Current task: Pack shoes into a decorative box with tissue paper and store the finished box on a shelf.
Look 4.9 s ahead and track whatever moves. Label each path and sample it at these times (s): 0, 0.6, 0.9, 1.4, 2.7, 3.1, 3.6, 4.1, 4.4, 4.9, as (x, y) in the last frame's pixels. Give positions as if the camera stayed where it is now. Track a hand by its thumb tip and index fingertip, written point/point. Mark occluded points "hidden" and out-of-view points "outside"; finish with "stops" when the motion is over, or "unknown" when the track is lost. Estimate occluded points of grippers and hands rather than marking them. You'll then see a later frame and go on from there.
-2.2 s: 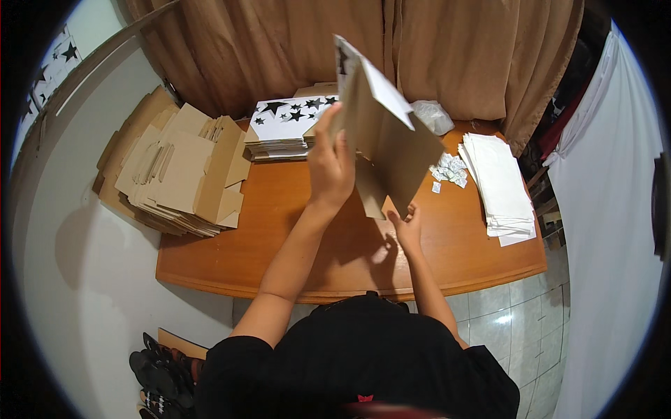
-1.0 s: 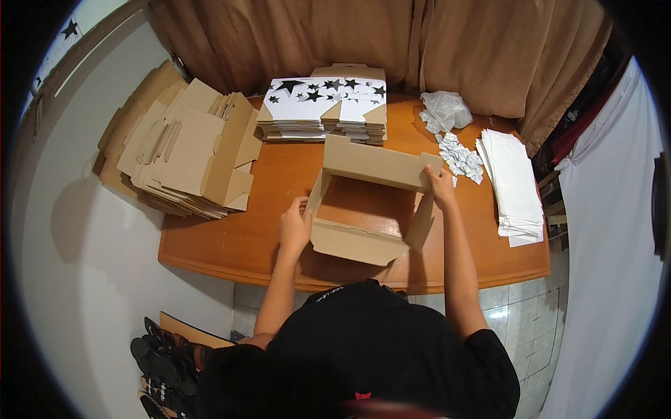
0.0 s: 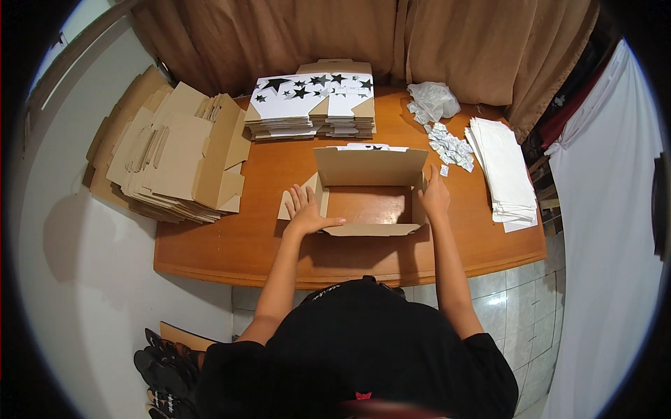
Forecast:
star-patterned shoe box: (369, 197) (368, 201) (368, 201) (365, 200) (363, 198) (364, 196) (362, 196) (363, 196) (363, 196) (325, 164)
left hand: (341, 223)/(303, 190) (342, 232)/(324, 188) (354, 230)/(344, 190) (354, 233)/(347, 199) (343, 225)/(338, 203) (341, 242)/(345, 220) (335, 198)/(315, 184) (338, 201)/(314, 184) (324, 213)/(310, 218) (339, 201)/(285, 178)
right hand: (420, 191)/(434, 166) (413, 206)/(416, 180) (441, 193)/(454, 188) (398, 196)/(405, 175) (381, 196)/(395, 165) (381, 194)/(397, 167) (384, 192)/(393, 168) (383, 200)/(392, 168) (389, 190)/(415, 169) (387, 186)/(397, 175)

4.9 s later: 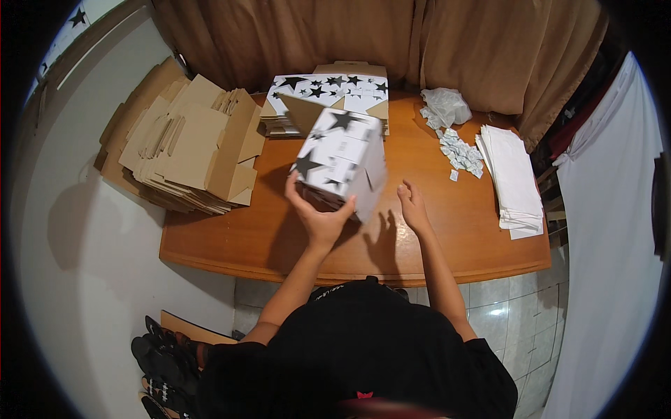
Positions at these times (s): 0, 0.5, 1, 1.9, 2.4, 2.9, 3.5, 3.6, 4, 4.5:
star-patterned shoe box: (340, 160) (355, 182) (373, 190) (373, 192) (370, 187) (349, 186) stops
white tissue paper sheet: (512, 174) (512, 174) (512, 174) (512, 174) (512, 174) (512, 174) (516, 172) (515, 174) (483, 204) (415, 161)
left hand: (351, 197)/(300, 172) (392, 238)/(400, 218) (325, 212)/(318, 196) (328, 210)/(328, 206) (348, 208)/(347, 195) (468, 222)/(472, 212) (477, 211)/(476, 203) (478, 198)/(475, 199) (463, 196)/(462, 193) (386, 165)/(385, 157)
right hand: (398, 187)/(408, 177) (398, 195)/(402, 199) (421, 196)/(418, 198) (425, 201)/(428, 202) (425, 209)/(426, 206) (487, 220)/(492, 215) (501, 202)/(503, 200) (498, 204)/(499, 202) (456, 233)/(459, 230) (428, 215)/(431, 209)

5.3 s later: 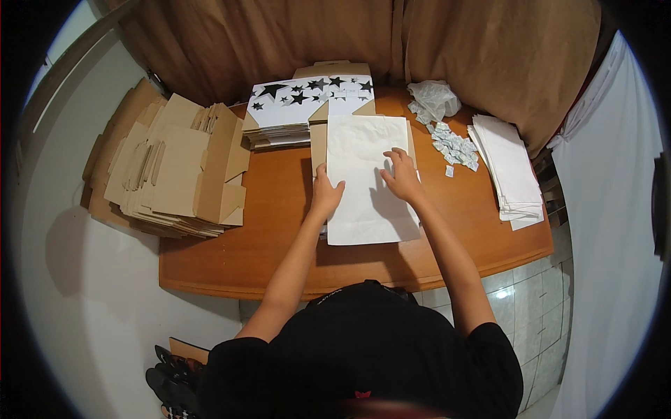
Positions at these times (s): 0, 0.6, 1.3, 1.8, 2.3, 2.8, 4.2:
white tissue paper sheet: (370, 180) (368, 172) (364, 171) (367, 159) stops
plain black sandals: (169, 384) (169, 384) (169, 384) (169, 384) (169, 384) (169, 384) (165, 398)
left hand: (343, 182)/(330, 167) (387, 211)/(384, 212) (382, 213)/(373, 204) (313, 244)/(311, 234) (305, 365)/(295, 358) outside outside
right hand: (382, 172)/(386, 155) (383, 170)/(382, 151) (380, 174)/(382, 152) (342, 231)/(337, 212) (317, 364)/(308, 366) outside (167, 411)/(160, 400)

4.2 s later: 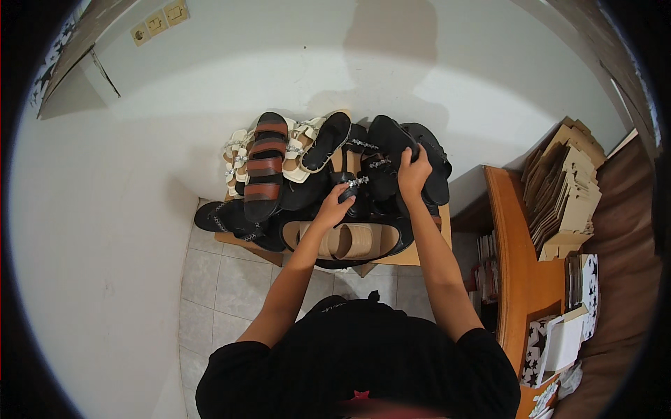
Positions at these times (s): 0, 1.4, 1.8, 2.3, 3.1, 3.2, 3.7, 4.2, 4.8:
pair of black rhinestone sandals: (353, 173) (541, 327) (567, 362) (549, 350) stops
plain black sandals: (394, 141) (415, 157) stops
small silica gel packet: (536, 398) (536, 398) (536, 398) (536, 398) (536, 398) (536, 398) (530, 400) (528, 396) (547, 348)
left hand: (353, 197)/(348, 185) (548, 310)/(555, 311) (558, 320)/(559, 314) (542, 323)/(554, 312) (544, 321)/(555, 313) (547, 327)/(556, 319) (528, 385)/(534, 384) (528, 381)/(535, 380) (559, 324)/(565, 315)
right hand: (407, 148)/(416, 144) (531, 357)/(527, 349) (558, 386)/(559, 388) (546, 369)/(546, 370) (543, 367)/(546, 366) (547, 375)/(549, 374) (525, 396)/(531, 398) (530, 396)/(532, 395) (555, 358)/(562, 358)

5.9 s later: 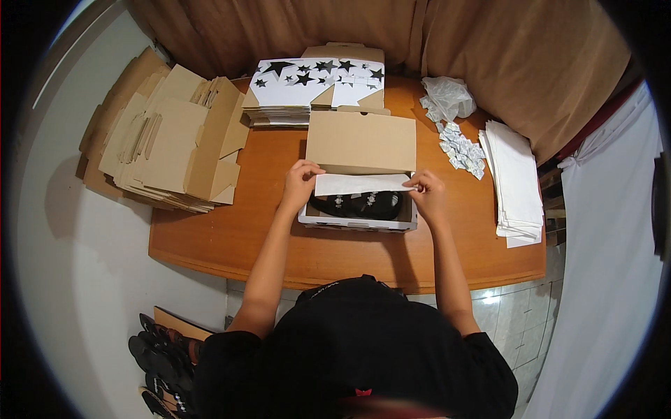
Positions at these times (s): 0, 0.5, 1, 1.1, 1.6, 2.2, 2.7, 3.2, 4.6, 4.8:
white tissue paper sheet: (362, 184) (358, 192) (360, 197) (359, 198) (360, 198) (360, 198) hidden hidden hidden hidden
left hand: (319, 176)/(322, 172) (319, 188)/(315, 177) (317, 204)/(317, 189) (320, 205)/(319, 196) (335, 226)/(331, 213) (329, 227)/(328, 214) (349, 245)/(348, 228) (344, 247)/(349, 231) (338, 228)/(339, 219) (341, 227)/(342, 220)
right hand: (409, 188)/(408, 184) (399, 198)/(403, 190) (406, 204)/(409, 194) (405, 209)/(406, 199) (412, 177)/(421, 165) (420, 179)/(422, 163) (388, 227)/(403, 209) (383, 225)/(391, 210) (380, 230)/(385, 223) (365, 234)/(368, 232)

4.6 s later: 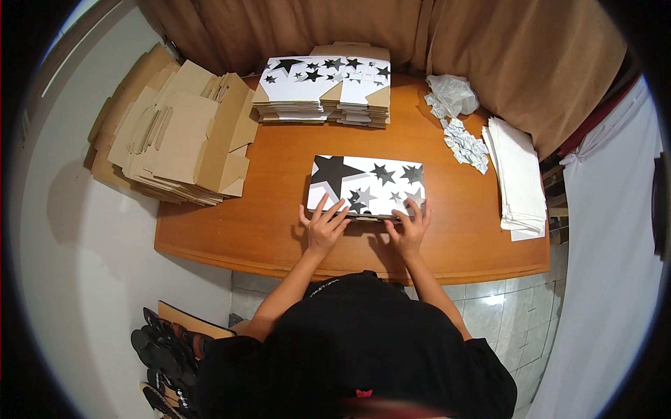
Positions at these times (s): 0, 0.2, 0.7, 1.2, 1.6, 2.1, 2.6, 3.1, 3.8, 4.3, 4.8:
star-patterned shoe box: (366, 188) (368, 188) (368, 187) (366, 188) (364, 187) (356, 204) (339, 230) (277, 369) outside outside hidden
left hand: (348, 219)/(348, 209) (350, 218)/(351, 211) (349, 215)/(350, 210) (351, 216)/(350, 211) (363, 215)/(364, 207) (345, 225)/(334, 213) (344, 268)/(324, 253) (301, 406)/(273, 387) outside outside outside
right hand: (388, 221)/(394, 214) (374, 225)/(377, 223) (368, 221)/(367, 215) (368, 215)/(371, 213) (379, 197)/(384, 187) (394, 195)/(402, 190) (372, 246)/(364, 235) (320, 378)/(297, 352) outside outside unknown

